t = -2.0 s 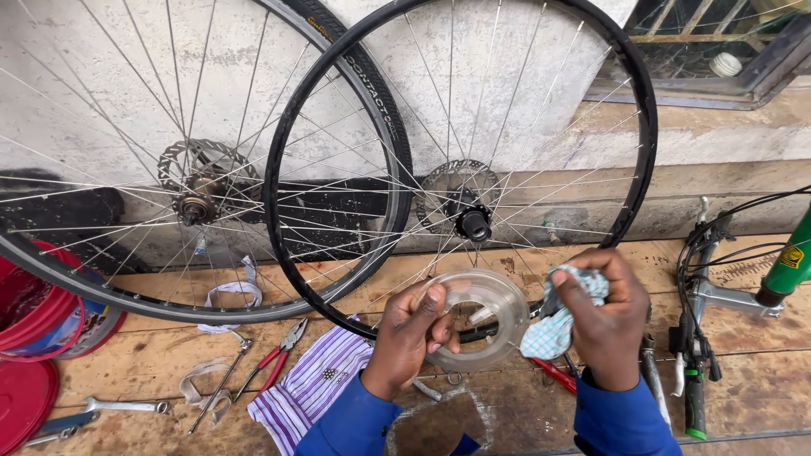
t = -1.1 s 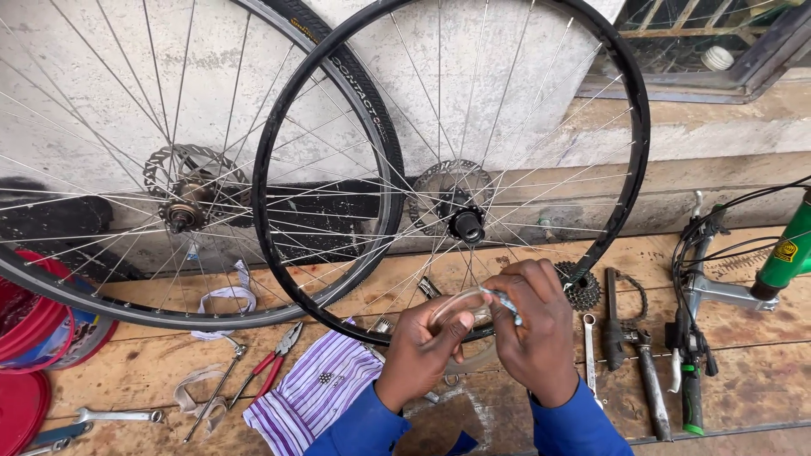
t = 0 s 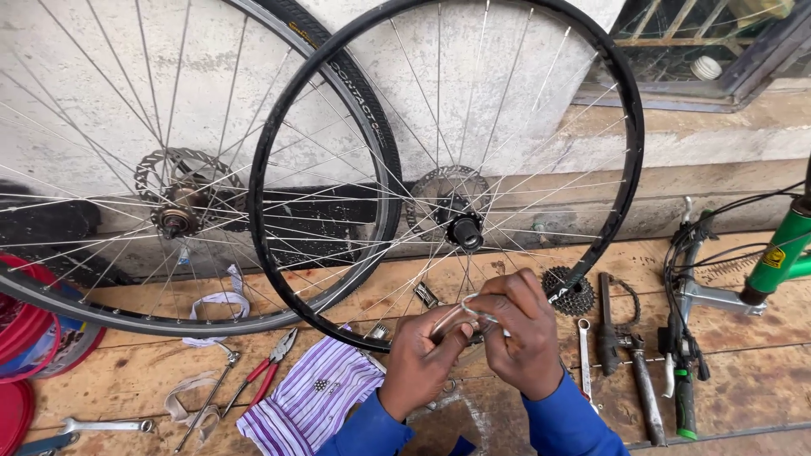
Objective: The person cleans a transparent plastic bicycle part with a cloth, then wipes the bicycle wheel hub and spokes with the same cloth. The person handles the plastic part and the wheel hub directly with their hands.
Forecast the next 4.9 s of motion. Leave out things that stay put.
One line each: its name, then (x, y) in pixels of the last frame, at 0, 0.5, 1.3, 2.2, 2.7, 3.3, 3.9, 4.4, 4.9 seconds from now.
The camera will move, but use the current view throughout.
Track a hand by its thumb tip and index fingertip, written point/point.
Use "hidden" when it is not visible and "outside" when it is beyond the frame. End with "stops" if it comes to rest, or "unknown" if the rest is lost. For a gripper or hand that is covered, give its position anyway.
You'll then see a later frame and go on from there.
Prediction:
transparent plastic spoke protector ring: (456, 324) (440, 316) (445, 325) (444, 282) (465, 280) (473, 279) (483, 278) (409, 311) (401, 305)
light blue checkered cloth: (483, 317) (482, 351) (490, 338) (496, 370) (508, 372) (522, 367) (491, 368) (448, 324) (439, 310)
left hand: (471, 325)/(484, 317) (427, 311)/(439, 285) (442, 331)/(458, 320) (380, 296)/(414, 265) (408, 305)/(461, 293) (432, 303)/(457, 283) (458, 310)/(458, 282) (367, 324)/(406, 251) (358, 300)/(401, 242)
right hand: (495, 305)/(472, 303) (478, 314)/(478, 316) (477, 302)/(476, 301) (491, 320)/(484, 312) (510, 322)/(501, 306) (522, 311)/(514, 301) (480, 328)/(481, 317) (461, 342)/(443, 323) (460, 333)/(438, 309)

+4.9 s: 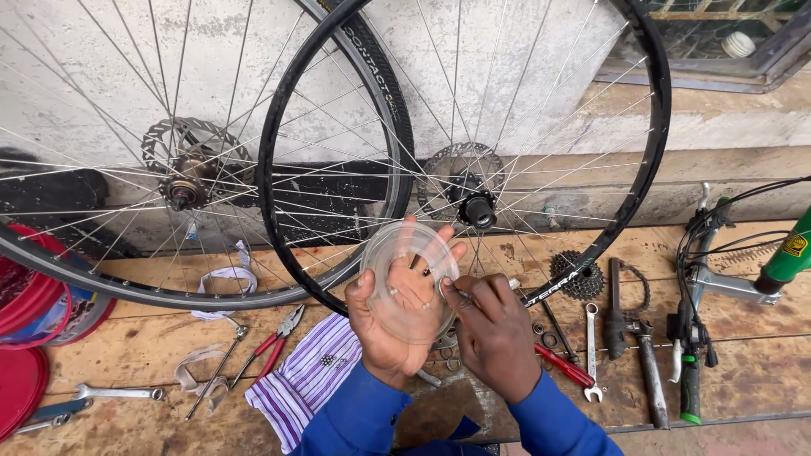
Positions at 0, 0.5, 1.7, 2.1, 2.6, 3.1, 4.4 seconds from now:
transparent plastic spoke protector ring: (411, 280) (420, 284) (424, 258) (412, 278) (416, 273) (422, 273) (423, 267)
light blue checkered cloth: (449, 286) (452, 295) (464, 303) hidden hidden hidden hidden
left hand: (368, 273)/(411, 217) (355, 247)/(447, 237) (407, 259)/(448, 258) (446, 288)/(427, 262) (419, 284)/(428, 257) (433, 286)/(429, 257) (442, 298)/(445, 272)
right hand: (469, 310)/(448, 286) (467, 312)/(449, 292) (483, 295)/(453, 280) (469, 317)/(448, 309) (461, 311)/(445, 282) (473, 302)/(454, 279) (448, 324)/(441, 312)

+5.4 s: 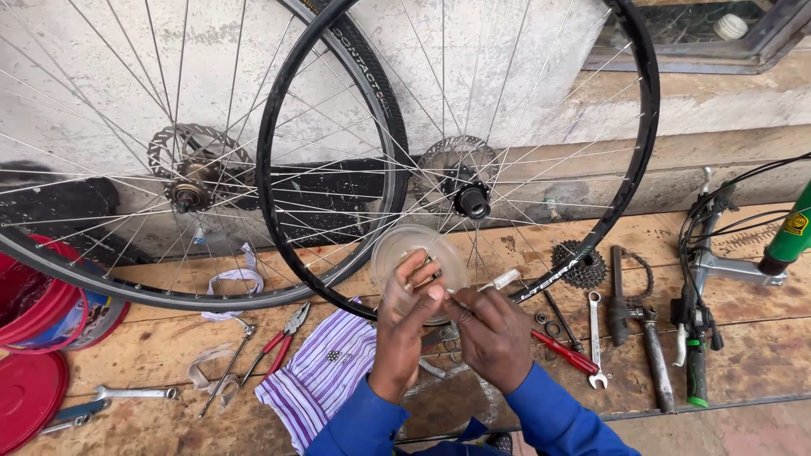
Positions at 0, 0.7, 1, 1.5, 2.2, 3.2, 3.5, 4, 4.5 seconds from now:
transparent plastic spoke protector ring: (418, 272) (424, 295) (425, 278) (419, 286) (350, 342) (427, 301) (431, 290) (401, 330) (326, 383)
light blue checkered cloth: hidden hidden hidden hidden (506, 333) (451, 356) (462, 320) (443, 345) (378, 361)
left hand: (439, 289)/(422, 252) (419, 295)/(433, 273) (454, 301)/(443, 269) (409, 297)/(429, 280) (343, 349)/(358, 342) (421, 301)/(436, 302) (421, 291)/(437, 292) (393, 325)/(410, 324) (312, 385)/(333, 378)
right hand: (459, 307)/(445, 299) (477, 300)/(456, 281) (464, 295)/(454, 284) (437, 326)/(440, 302) (508, 310)/(502, 292) (467, 349)/(442, 328) (461, 350)/(440, 335) (451, 341)/(431, 329) (377, 351)/(358, 335)

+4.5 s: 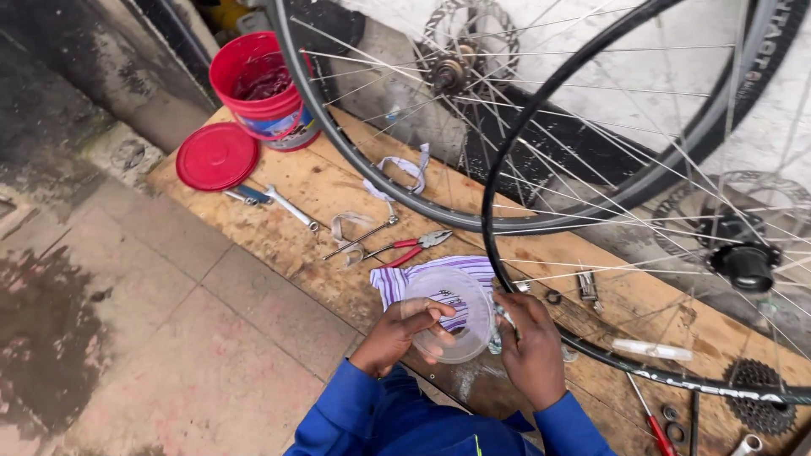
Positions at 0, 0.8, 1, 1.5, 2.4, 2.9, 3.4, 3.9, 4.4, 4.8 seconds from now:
transparent plastic spoke protector ring: (447, 314) (417, 266) (407, 266) (416, 270) stops
light blue checkered cloth: (499, 329) (494, 334) (499, 333) (515, 331) (706, 429) (698, 413) (692, 373) (673, 398) (679, 400) (647, 395)
left hand: (439, 309)/(455, 315) (389, 295)/(418, 260) (397, 298)/(424, 261) (440, 320)/(448, 280) (731, 400)/(696, 397) (659, 378)/(646, 387) (602, 313)/(599, 318) (609, 332)/(599, 327) (677, 407)/(678, 381) (650, 361)/(632, 367)
right hand: (503, 320)/(496, 293) (499, 310)/(497, 299) (509, 313)/(506, 302) (533, 322)/(535, 299) (737, 419)/(726, 401) (791, 431)/(751, 417) outside/(794, 431) (779, 436)/(777, 424) (703, 406)/(732, 391) (692, 397)/(692, 396)

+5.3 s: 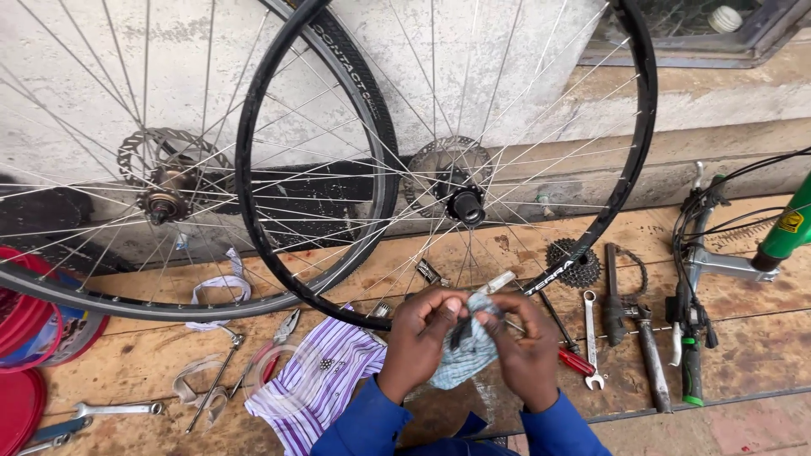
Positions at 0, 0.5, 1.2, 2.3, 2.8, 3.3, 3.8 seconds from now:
light blue checkered cloth: (466, 342) (479, 221) (469, 268) (458, 255) (475, 253) (462, 261) (472, 254)
left hand: (457, 300)/(470, 301) (460, 222)/(472, 204) (463, 222)/(470, 205) (451, 212)/(469, 210) (460, 220)/(461, 207) (458, 222)/(470, 205) (458, 225)/(474, 213)
right hand: (482, 315)/(483, 306) (487, 233)/(475, 223) (481, 231)/(472, 224) (479, 231)/(474, 218) (488, 223)/(486, 220) (482, 220)/(498, 221) (498, 243)/(495, 240)

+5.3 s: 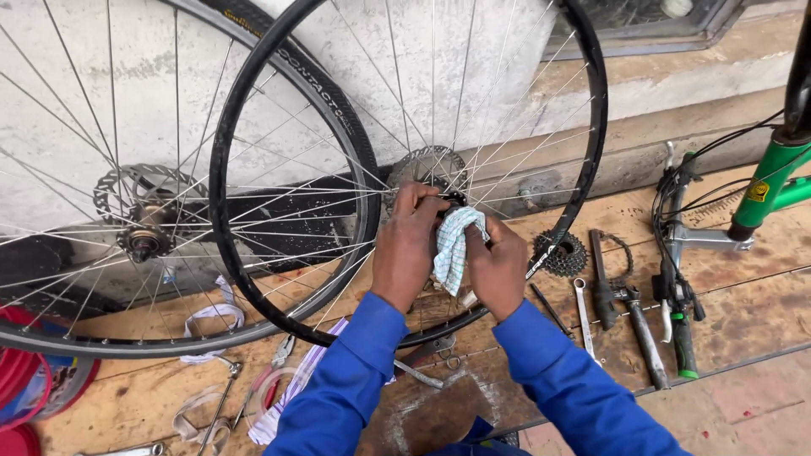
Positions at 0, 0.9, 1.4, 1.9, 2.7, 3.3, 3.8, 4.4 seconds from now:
light blue checkered cloth: (455, 246) (469, 231) (440, 206) (469, 203) (458, 264) (454, 258) (442, 261) (487, 235)
left hand: (432, 220)/(444, 211) (417, 229)/(449, 208) (435, 236)/(435, 237) (450, 232)/(450, 218) (450, 232)/(451, 218) (445, 230)/(450, 220) (434, 230)/(446, 228) (442, 231)/(447, 226)
right hand: (479, 233)/(466, 230) (482, 233)/(482, 226) (459, 256)/(472, 232) (459, 225)/(468, 218) (478, 241)/(468, 232) (476, 233)/(478, 235) (461, 250)/(451, 217) (475, 241)/(468, 247)

